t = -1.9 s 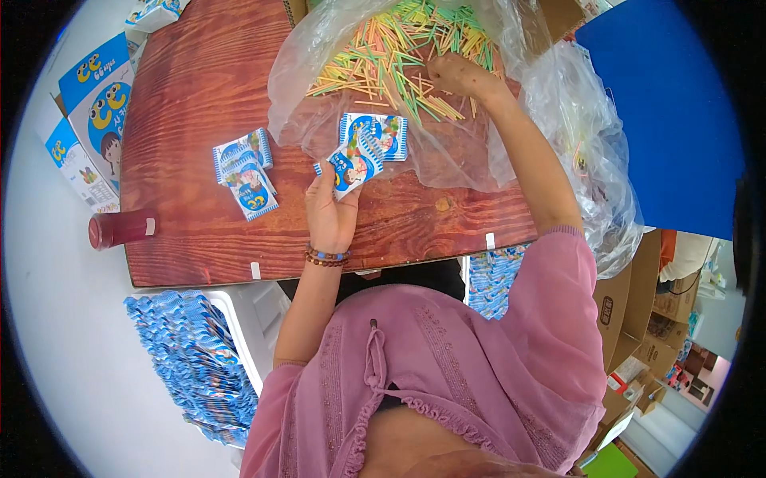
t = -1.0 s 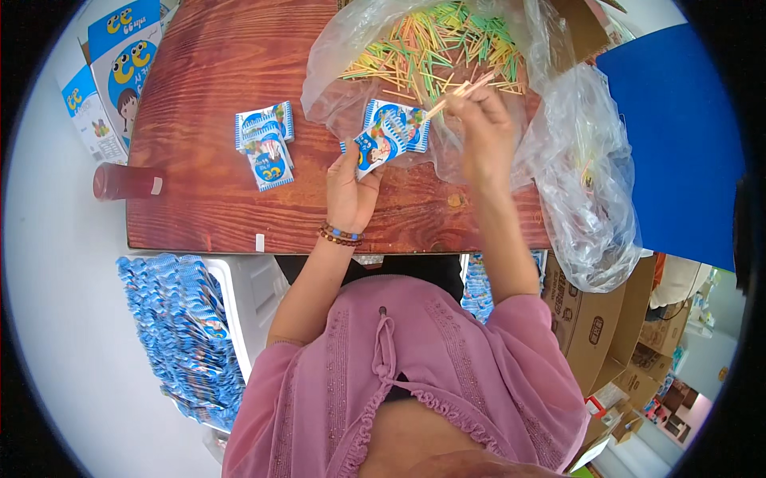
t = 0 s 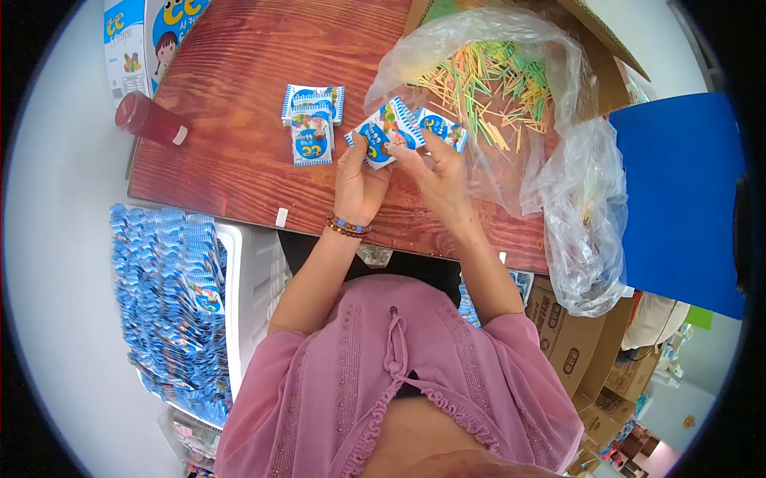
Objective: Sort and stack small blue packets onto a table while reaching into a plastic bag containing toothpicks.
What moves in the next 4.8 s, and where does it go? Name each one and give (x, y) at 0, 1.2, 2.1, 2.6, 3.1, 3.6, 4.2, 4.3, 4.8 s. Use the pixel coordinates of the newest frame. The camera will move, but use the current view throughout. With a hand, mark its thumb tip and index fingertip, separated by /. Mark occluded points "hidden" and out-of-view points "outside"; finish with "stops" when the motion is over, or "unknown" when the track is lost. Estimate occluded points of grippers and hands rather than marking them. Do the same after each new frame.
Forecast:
small blue and white packet: (385, 133) (312, 135) (314, 141) stops
small blue and white packet: (442, 131) (442, 131) (436, 135) (432, 139) (430, 126) (424, 120) (416, 143) (415, 146) (416, 156)
left hand: (355, 134)/(377, 124) (306, 151)/(292, 138) (398, 154)/(393, 139) (413, 134)/(407, 118) (414, 121)/(406, 118) (416, 121)/(419, 116) (401, 132)/(405, 129) (397, 131)/(402, 131) (395, 140)/(406, 146)
right hand: (402, 145)/(400, 136) (325, 137)/(333, 142) (455, 126)/(455, 127) (448, 130)/(447, 124) (451, 115)/(447, 114) (444, 127)/(437, 124) (439, 142)/(433, 146) (442, 146)/(438, 153) (429, 177)/(423, 161)

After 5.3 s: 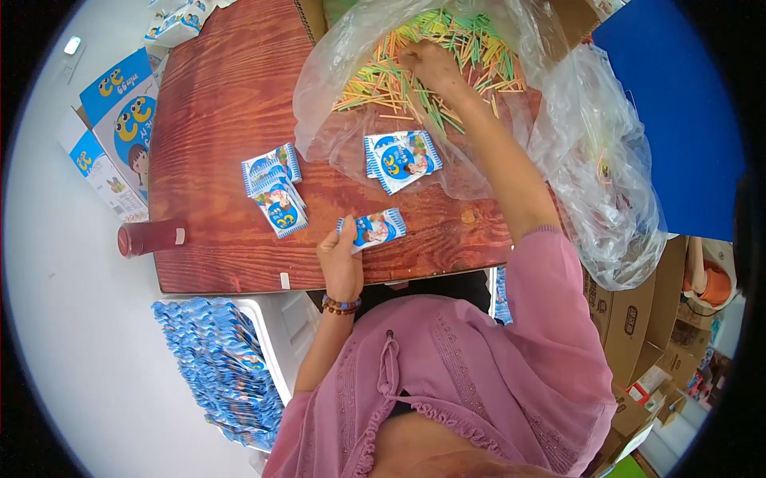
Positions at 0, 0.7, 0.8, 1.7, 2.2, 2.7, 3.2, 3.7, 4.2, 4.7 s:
small blue and white packet: (372, 229) (369, 234) (366, 233) (368, 232) (367, 230) (369, 228) (372, 223) (375, 204) (395, 158) (394, 155)
bunch of yellow and green sticks: hidden hidden hidden hidden (388, 53) (422, 82) (431, 100) (451, 92) (454, 96) (447, 110)
left hand: (342, 223)/(355, 225) (341, 224)/(353, 226) (341, 224)/(351, 225) (341, 224)/(353, 225) (341, 222)/(353, 223) (345, 221)/(355, 219) (347, 215)/(358, 215) (351, 197)/(362, 198) (369, 156)/(382, 159) (371, 157)/(384, 155)
right hand: (403, 61)/(403, 57) (398, 58)/(402, 56) (360, 80)/(365, 71) (356, 76)/(355, 68) (389, 71)/(389, 69) (416, 88)/(415, 85) (423, 105)/(424, 100) (448, 88)/(442, 84) (460, 86)/(453, 83) (457, 103)/(449, 94)

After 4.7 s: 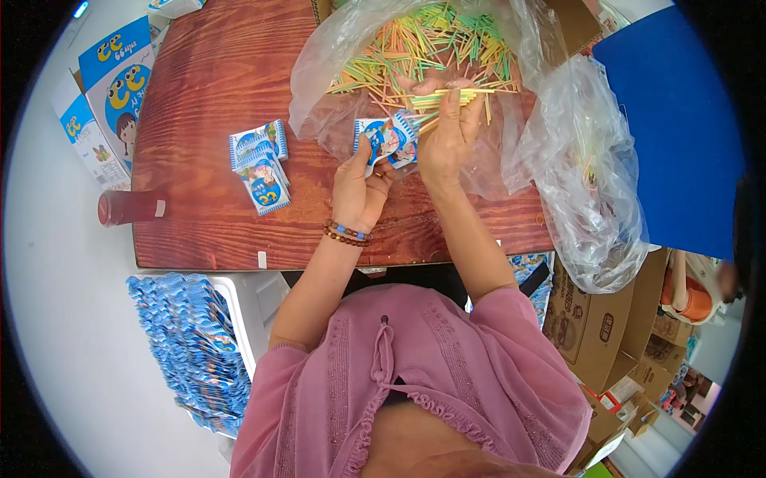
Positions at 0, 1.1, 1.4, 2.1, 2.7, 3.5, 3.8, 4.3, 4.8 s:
small blue and white packet: (385, 140) (374, 138) (373, 138) (366, 139) (320, 169) (269, 195) stops
bunch of yellow and green sticks: (445, 98) (417, 110) hidden hidden hidden hidden hidden hidden hidden
left hand: (362, 139)/(376, 139) (347, 134)/(366, 133) (344, 134)/(364, 129) (335, 141)/(356, 125) (308, 181)/(313, 165) (300, 217)/(283, 203) (371, 169)/(357, 148) (374, 140)/(367, 136) (383, 140)/(366, 117)
right hand: (456, 92)/(449, 83) (410, 111)/(396, 93) (405, 107)/(379, 96) (400, 124)/(385, 94) (334, 162)/(328, 160) (371, 145)/(375, 127) (404, 143)/(407, 122) (412, 123)/(413, 120) (409, 135)/(408, 131)

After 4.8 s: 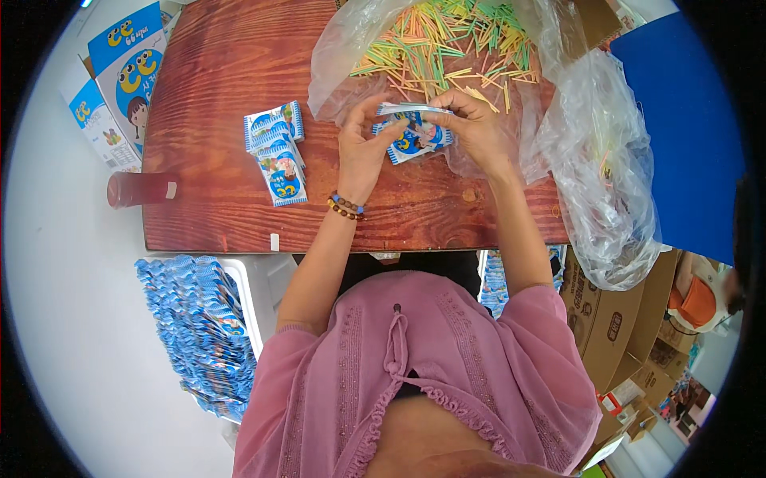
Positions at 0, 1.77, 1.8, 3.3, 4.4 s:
small blue and white packet: (409, 117) (386, 158) (386, 158) (370, 173) (387, 177)
left hand: (402, 123)/(385, 100) (357, 150)/(372, 151) (355, 151)/(370, 153) (341, 168)/(354, 170) (357, 168)/(369, 171)
right hand: (429, 119)/(428, 115) (405, 169)/(393, 158) (407, 168)/(395, 158) (369, 42)/(365, 33) (465, 96)/(465, 88)

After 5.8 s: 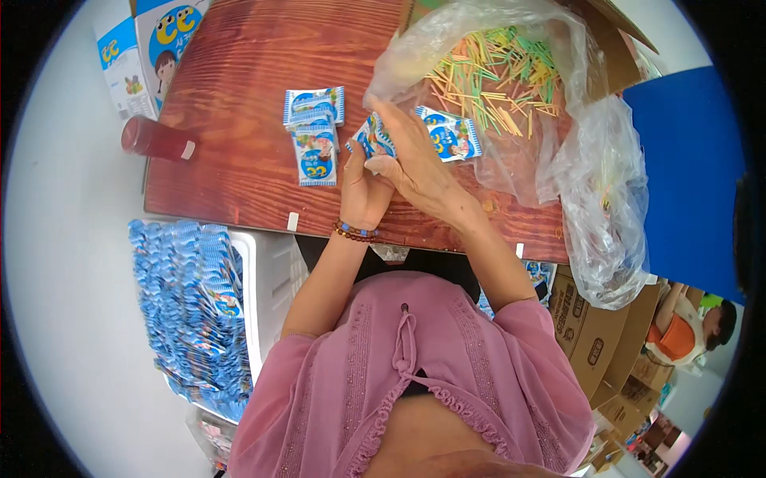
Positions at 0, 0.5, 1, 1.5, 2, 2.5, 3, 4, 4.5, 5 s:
small blue and white packet: (373, 141) (345, 161) (319, 163) stops
small blue and white packet: (454, 140) (454, 140) (454, 140) (446, 143) (443, 129) (437, 128) (428, 149) (422, 156) (396, 149) (396, 159)
left hand: (350, 145)/(371, 130) (325, 177)/(332, 161) (324, 190)/(307, 174) (430, 151)/(418, 120) (418, 138)/(410, 136) (418, 128)/(419, 126) (410, 141)/(413, 135) (393, 146)/(404, 147) (367, 141)/(382, 144) (367, 150)/(383, 152)
right hand: (381, 151)/(383, 101) (363, 153)/(364, 154) (349, 145)/(352, 142) (461, 137)/(464, 119) (469, 118)/(467, 119) (461, 119)/(461, 115) (444, 142)/(441, 141) (428, 188)/(421, 164) (438, 116)/(432, 113) (390, 55)/(397, 44)

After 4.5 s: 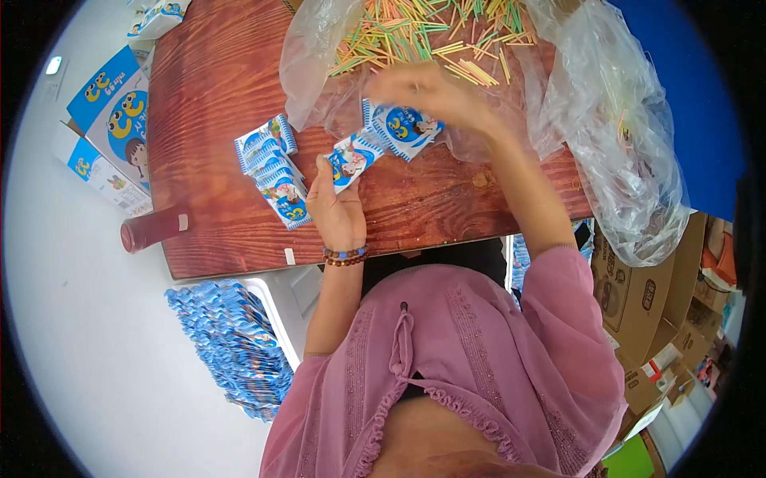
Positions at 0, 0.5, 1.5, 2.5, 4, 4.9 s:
small blue and white packet: (352, 159) (357, 168) (368, 171) (394, 161) (407, 147) (393, 146)
bunch of pink and green sticks: hidden hidden (404, 27) (498, 78) (450, 127) hidden
left hand: (321, 161)/(339, 157) (327, 169)/(343, 164) (340, 168)/(354, 164) (359, 158)/(372, 153) (374, 143)/(392, 135) (358, 153)/(374, 143)
right hand: (382, 106)/(377, 104) (324, 52)/(329, 36) (402, 40)/(398, 40) (501, 69)/(487, 65) (448, 123)/(441, 115) (454, 49)/(460, 45)

